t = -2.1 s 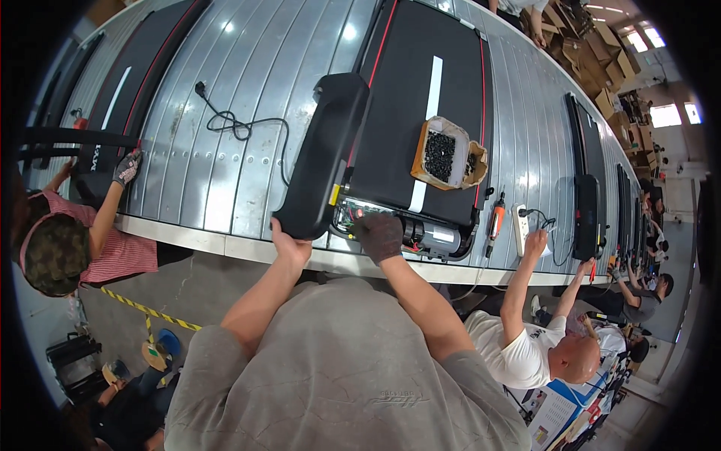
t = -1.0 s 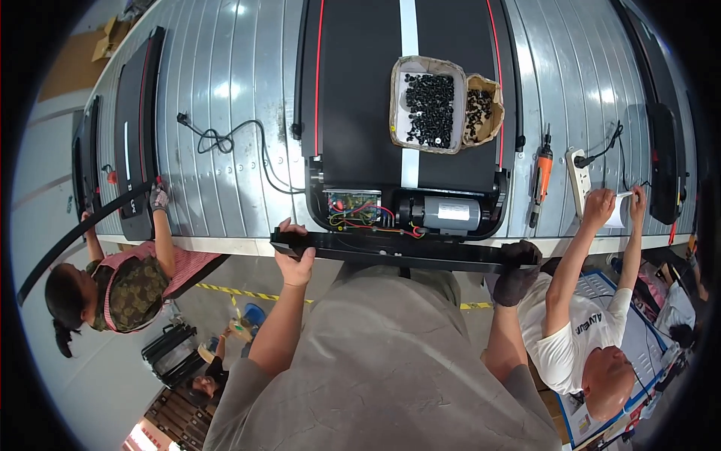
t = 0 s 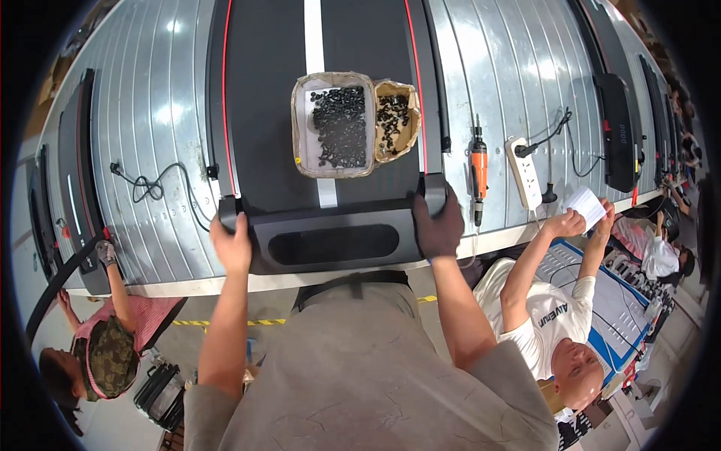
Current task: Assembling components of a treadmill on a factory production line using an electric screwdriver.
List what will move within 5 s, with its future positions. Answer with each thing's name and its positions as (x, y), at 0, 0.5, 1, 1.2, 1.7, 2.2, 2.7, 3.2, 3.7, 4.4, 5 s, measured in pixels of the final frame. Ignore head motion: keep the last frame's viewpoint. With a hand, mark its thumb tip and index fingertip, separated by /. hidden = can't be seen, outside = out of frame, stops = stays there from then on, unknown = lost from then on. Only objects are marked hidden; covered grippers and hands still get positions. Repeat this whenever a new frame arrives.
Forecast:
black plastic motor cover: (333, 237) (336, 230) (343, 249) (344, 246) (354, 244) (357, 242) (390, 213) (352, 230) (351, 230) (346, 247) (346, 247)
orange electric screwdriver: (479, 173) (479, 173) (479, 173) (479, 173) (479, 173) (479, 173) (479, 173) (479, 173) (467, 187) (449, 296) (408, 343)
left hand: (237, 222)/(219, 221) (249, 204)/(234, 211) (253, 214)/(248, 216) (257, 216)/(247, 216) (265, 210)/(248, 211) (264, 209)/(249, 209) (285, 201)/(262, 198) (364, 269)/(380, 246) (379, 257)/(402, 231) (348, 151)/(349, 148) (349, 151)/(351, 147)
right hand: (424, 205)/(449, 192) (420, 187)/(445, 190) (425, 193)/(448, 198) (433, 184)/(449, 185) (453, 179)/(450, 180) (450, 228)/(475, 214) (477, 191)/(487, 180) (423, 238)/(455, 215) (440, 227)/(455, 211) (431, 295)/(441, 286) (394, 335)/(404, 323)

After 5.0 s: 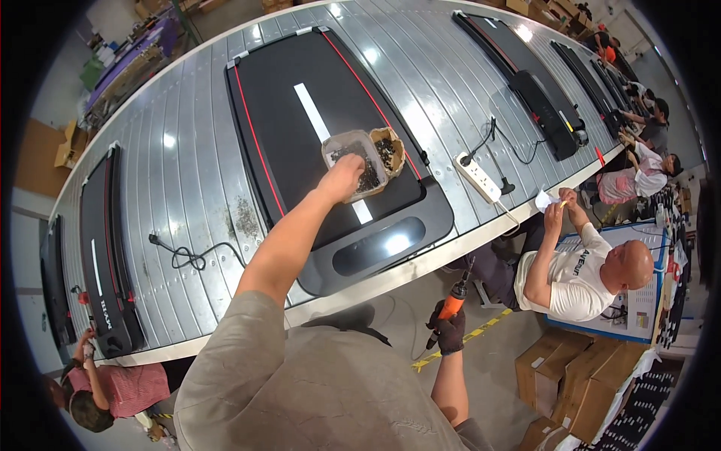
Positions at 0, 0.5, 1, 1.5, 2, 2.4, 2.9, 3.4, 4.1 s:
orange electric screwdriver: (452, 306) (436, 331) (385, 335) (240, 342) (213, 328) (233, 279) (247, 271) (247, 268) (254, 270)
small black screw: hidden hidden hidden (233, 305) (218, 294) hidden hidden hidden hidden
left hand: (361, 173)/(361, 170) (356, 255)/(357, 248) (350, 289)/(354, 290) (226, 301)/(231, 302) (209, 284)/(215, 287) (277, 245)/(280, 250) (286, 248)/(287, 248) (339, 268)/(346, 241) (339, 262)/(344, 240)
right hand: (437, 321)/(442, 308) (426, 339)/(427, 326) (387, 340)/(387, 322) (271, 353)/(276, 330) (244, 343)/(254, 323) (230, 274)/(241, 274) (240, 259)/(250, 261) (236, 280)/(234, 275) (252, 275)/(247, 269)

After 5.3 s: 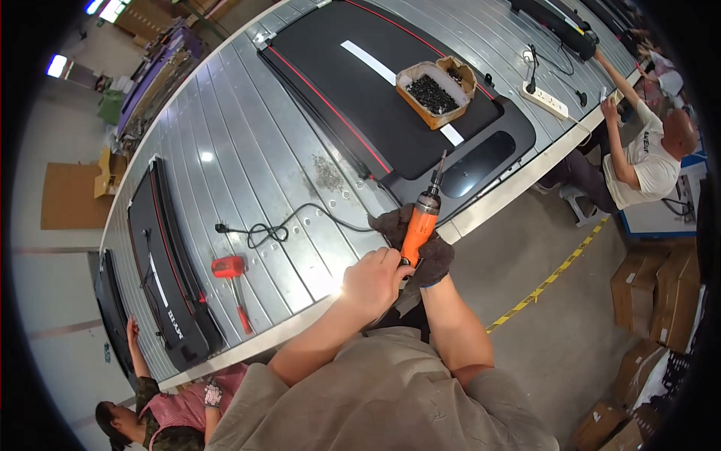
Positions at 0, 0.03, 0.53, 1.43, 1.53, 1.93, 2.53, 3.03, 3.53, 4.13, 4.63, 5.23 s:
orange electric screwdriver: (419, 229) (427, 231) (489, 232) (530, 233) (519, 244) (508, 260) (476, 275) (481, 281) (458, 258) (459, 261) (462, 251) (500, 268)
small black screw: hidden hidden hidden hidden hidden hidden (443, 237) (451, 247) (438, 221) hidden hidden hidden
left hand: (406, 267)/(392, 267) (413, 271)/(399, 269) (468, 264)/(469, 250) (446, 181)/(442, 176) (445, 181)/(439, 175) (442, 181)/(436, 176) (436, 228)/(438, 232) (446, 239)/(448, 241) (428, 219)/(434, 218) (448, 201)/(448, 185) (453, 190)/(452, 163) (412, 115)/(410, 112)
right hand: (426, 251)/(402, 214) (433, 254)/(409, 216) (512, 243)/(478, 213) (525, 246)/(534, 227) (515, 258)/(523, 238) (500, 275)/(508, 259) (477, 294)/(483, 274) (479, 299)/(483, 280) (459, 276)/(463, 261) (461, 279)/(462, 265) (461, 264)/(466, 248) (488, 274)/(504, 270)

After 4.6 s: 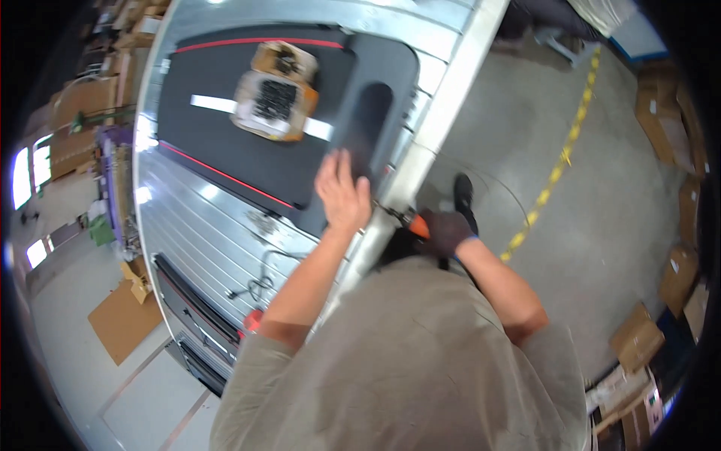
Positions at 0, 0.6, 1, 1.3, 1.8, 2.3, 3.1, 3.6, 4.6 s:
orange electric screwdriver: (418, 225) (472, 226) (465, 214) (466, 211) (445, 185) (474, 176) (451, 142) (455, 143) (489, 126)
small black screw: hidden hidden hidden hidden (386, 151) (414, 152) (407, 121) hidden hidden
left hand: (364, 179)/(343, 153) (291, 109)/(288, 106) (291, 109)/(289, 106) (282, 109)/(278, 109) (370, 146)/(380, 147) (399, 147)/(406, 150) (398, 126)/(402, 124) (402, 123)/(396, 100) (281, 120)/(280, 118)
right hand: (420, 244)/(425, 217) (458, 241)/(480, 223) (453, 234)/(473, 212) (456, 232)/(473, 208) (444, 215)/(456, 185) (481, 207)/(478, 174) (461, 163)/(459, 146) (465, 161)/(460, 146) (481, 145)/(492, 127)

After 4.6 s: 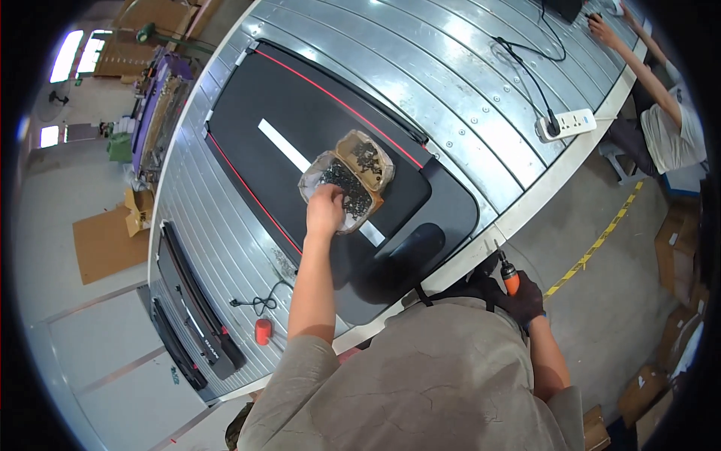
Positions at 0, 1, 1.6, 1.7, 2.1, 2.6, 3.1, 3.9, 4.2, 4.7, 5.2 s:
orange electric screwdriver: (510, 281) (511, 208) (552, 158) (530, 154) (480, 152) (478, 149) (475, 147) (555, 113) (590, 132) (619, 144) (663, 158)
two-compartment cardboard screw box: (348, 180) (348, 180) (348, 180) (348, 180) (348, 180) (348, 180) (348, 180) (348, 188) (352, 178) (513, 173) (613, 96)
small black screw: hidden (449, 201) (505, 179) (483, 169) (444, 174) (446, 168) hidden hidden hidden hidden hidden
left hand: (340, 196)/(340, 192) (436, 204)/(445, 201) (494, 184)/(495, 178) (471, 177)/(474, 171) (448, 187)/(439, 188) (449, 184)/(444, 179) (409, 170)/(406, 166) (377, 189)/(369, 193) (378, 188)/(375, 189) (530, 204)/(520, 198) (611, 139)/(606, 139)
right hand: (495, 296)/(512, 280) (519, 234)/(513, 200) (574, 175)/(549, 165) (554, 169)/(530, 160) (501, 152)/(485, 147) (497, 147)/(479, 145) (488, 140)/(474, 141) (564, 134)/(557, 118) (586, 154)/(578, 135) (622, 166)/(620, 147) (664, 176)/(659, 158)

